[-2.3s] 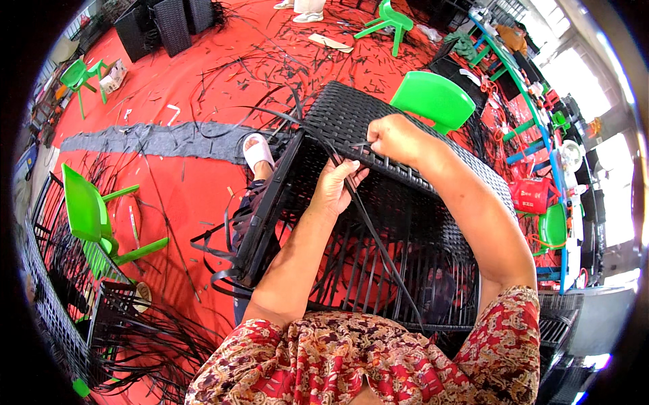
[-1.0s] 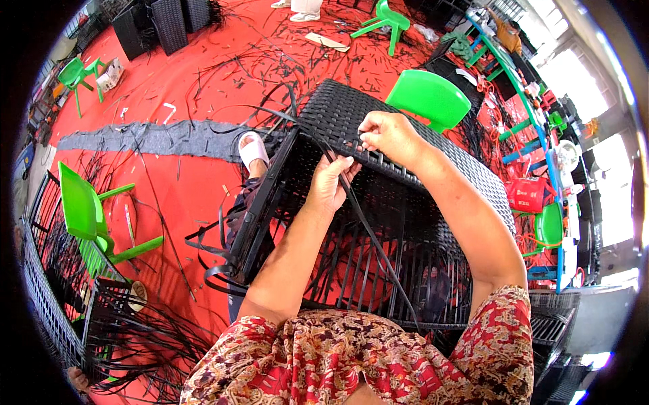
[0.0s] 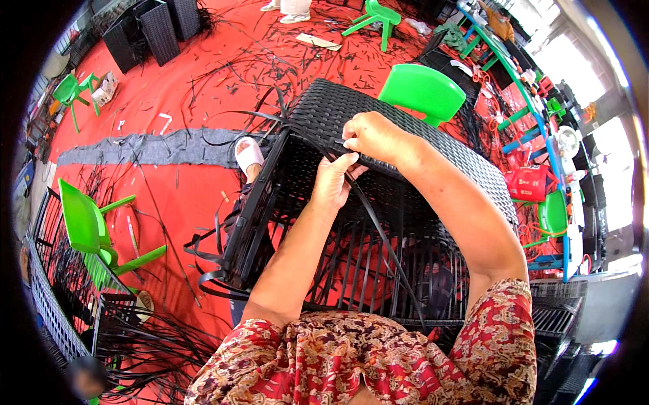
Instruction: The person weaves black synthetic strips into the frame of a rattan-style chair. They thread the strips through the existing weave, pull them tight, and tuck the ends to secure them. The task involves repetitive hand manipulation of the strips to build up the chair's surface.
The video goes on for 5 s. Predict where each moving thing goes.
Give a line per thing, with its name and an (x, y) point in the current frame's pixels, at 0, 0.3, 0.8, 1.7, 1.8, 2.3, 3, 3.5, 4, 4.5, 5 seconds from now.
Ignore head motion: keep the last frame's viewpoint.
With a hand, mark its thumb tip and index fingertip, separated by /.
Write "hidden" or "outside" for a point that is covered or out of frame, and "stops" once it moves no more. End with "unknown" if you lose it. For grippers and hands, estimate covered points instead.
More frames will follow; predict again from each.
black woven rattan chair frame: (367, 202) (368, 202) (369, 204) (374, 207) (374, 207) (375, 206) (375, 206) (374, 207) (382, 200) (384, 205) (385, 210)
short black weaving strip: (347, 148) (362, 151) (383, 159) (370, 151) (371, 151) (370, 147) (370, 150) (371, 150) (362, 152) (365, 157) (382, 160)
long black weaving strip: (373, 217) (377, 215) (374, 225) (384, 228) stops
left hand: (354, 154)/(350, 142) (352, 152)/(353, 149) (356, 161)/(353, 155) (366, 167)/(360, 157) (366, 166)/(360, 157) (365, 166)/(361, 157) (358, 159)/(355, 151) (364, 163)/(356, 155) (364, 161)/(361, 152) (368, 160)/(365, 154) (367, 159)/(369, 157)
right hand: (350, 143)/(348, 138) (371, 148)/(369, 143) (400, 161)/(398, 155) (378, 142)/(378, 140) (380, 142)/(379, 141) (381, 146)/(383, 144) (380, 145)/(381, 145) (382, 147)/(383, 146) (372, 152)/(377, 149) (369, 154)/(369, 147) (399, 158)/(397, 156)

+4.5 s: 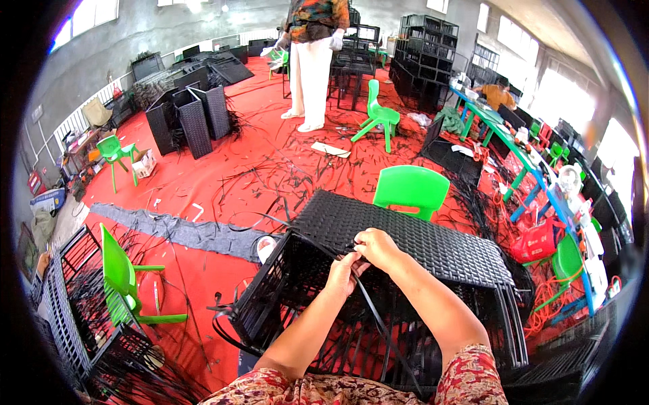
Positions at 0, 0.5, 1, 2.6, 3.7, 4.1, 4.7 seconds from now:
short black weaving strip: (355, 251) (368, 252) (366, 255) (382, 246) (374, 254) stops
long black weaving strip: (371, 306) (371, 305) (373, 298) (354, 321) stops
left hand: (358, 253)/(356, 249) (356, 252)/(359, 251) (359, 250)/(360, 249) (371, 276)/(368, 263) (375, 257)/(370, 253) stops
right hand: (357, 249)/(358, 243) (381, 249)/(380, 248) (375, 255)/(375, 253) (385, 237)/(383, 237) (370, 248)/(370, 244) stops

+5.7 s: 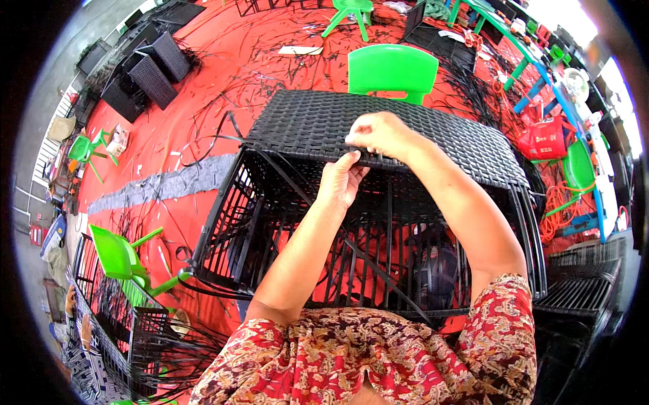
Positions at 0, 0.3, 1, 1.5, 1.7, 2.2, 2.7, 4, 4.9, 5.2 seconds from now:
black woven rattan chair frame: (363, 196) (363, 196) (390, 204) (389, 204) (381, 192) (363, 196) (361, 193) (357, 196) (364, 198) (369, 201)
short black weaving strip: (352, 148) (357, 149) (354, 146) (357, 143) (356, 144) (364, 147) (366, 145) (364, 147) (392, 148) (394, 151)
left hand: (355, 152)/(353, 147) (355, 151)/(354, 152) (350, 150)/(351, 148) (354, 149)/(353, 148) (351, 149)/(351, 147) (358, 148)/(360, 146) (360, 146)/(361, 147) (359, 163)/(360, 160) (358, 136)/(359, 126) (380, 131)/(383, 126)
right hand: (353, 140)/(360, 140) (379, 157)/(380, 158) (370, 161)/(374, 158) (370, 162)/(376, 157) (374, 161)/(378, 159) (377, 155)/(373, 150) (375, 152)/(373, 147) (376, 144)/(379, 144) (418, 138)/(417, 143) (416, 141)/(417, 147)

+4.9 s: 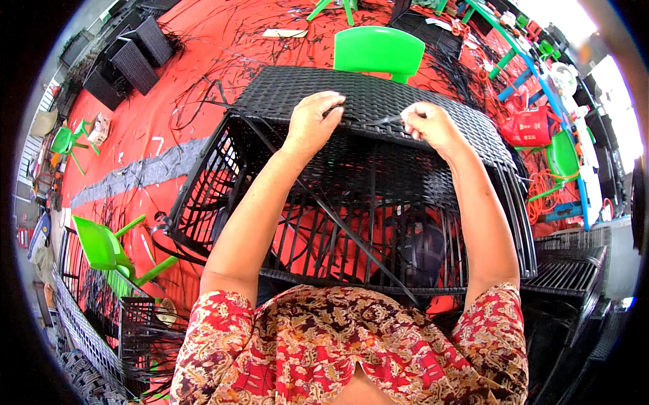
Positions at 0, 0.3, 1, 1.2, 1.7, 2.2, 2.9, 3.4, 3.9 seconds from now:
black woven rattan chair frame: (350, 172) (356, 174) (344, 170) (344, 168) (341, 165) (348, 166) (356, 172) (362, 172) (374, 177)
left hand: (343, 111)/(345, 101) (367, 105)/(369, 100) (372, 136)/(369, 128) (376, 135)/(370, 125) (373, 134)/(370, 124) (371, 130)/(364, 122) (366, 128)/(365, 125) (369, 125)/(367, 126) (370, 123)/(369, 125)
right hand: (403, 113)/(402, 118) (401, 116)/(402, 122) (388, 109)/(386, 107) (387, 105)/(384, 102) (378, 115)/(379, 111) (370, 122)/(373, 116) (382, 109)/(379, 99) (393, 133)/(390, 129) (389, 134)/(385, 132)

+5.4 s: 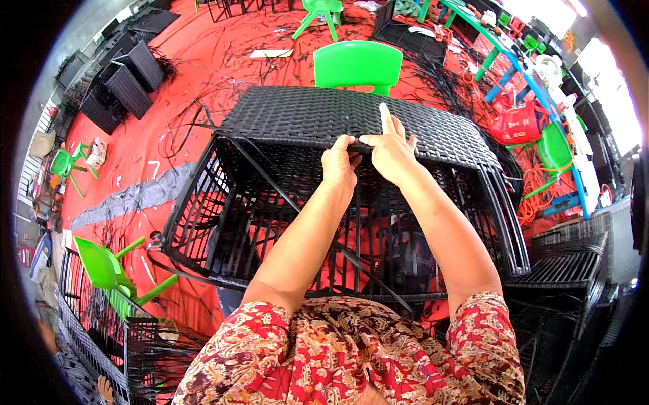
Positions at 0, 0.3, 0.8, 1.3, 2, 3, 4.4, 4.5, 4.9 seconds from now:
short black weaving strip: (355, 143) (355, 145) (356, 137) (382, 143) (373, 144) (376, 141) (365, 141) (368, 143) (377, 148)
left hand: (350, 138)/(349, 140) (349, 138)/(348, 138) (350, 141)/(346, 141) (353, 145)/(352, 147) (347, 153)/(345, 151) (375, 153)/(369, 140) (373, 150)/(372, 142) (372, 150)/(373, 144) (375, 154)/(376, 148)
right hand: (376, 146)/(365, 141) (359, 141)/(359, 141) (363, 140)/(363, 137) (398, 135)/(395, 135) (392, 146)/(396, 144) (381, 125)/(379, 123) (373, 135)/(366, 128) (389, 132)/(383, 126) (394, 157)/(391, 150)

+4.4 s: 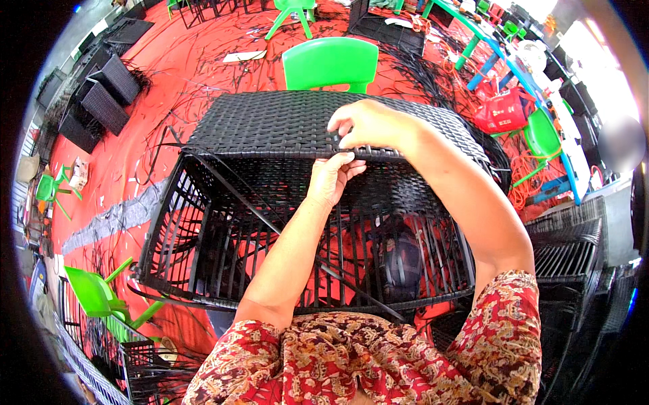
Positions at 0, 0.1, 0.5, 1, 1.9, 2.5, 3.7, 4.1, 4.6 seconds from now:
black woven rattan chair frame: (319, 196) (319, 195) (321, 198) (322, 199) (312, 195) (324, 193) (310, 194) stops
short black weaving strip: (342, 147) (346, 147) (355, 153) (359, 152) (346, 148) (374, 149) (355, 145) (353, 144) (350, 141)
left hand: (351, 155)/(350, 146) (350, 156)/(351, 149) (354, 159)/(355, 153) (347, 153)/(353, 151) (344, 151)/(346, 150) (355, 153)/(359, 148) (360, 169)/(360, 150) (358, 165)/(359, 152) (356, 164)/(359, 150)
right hand: (350, 140)/(341, 132) (367, 136)/(360, 130) (374, 162)/(371, 154) (374, 161)/(369, 149) (353, 146)/(355, 144) (395, 151)/(391, 149) (353, 138)/(356, 137) stops

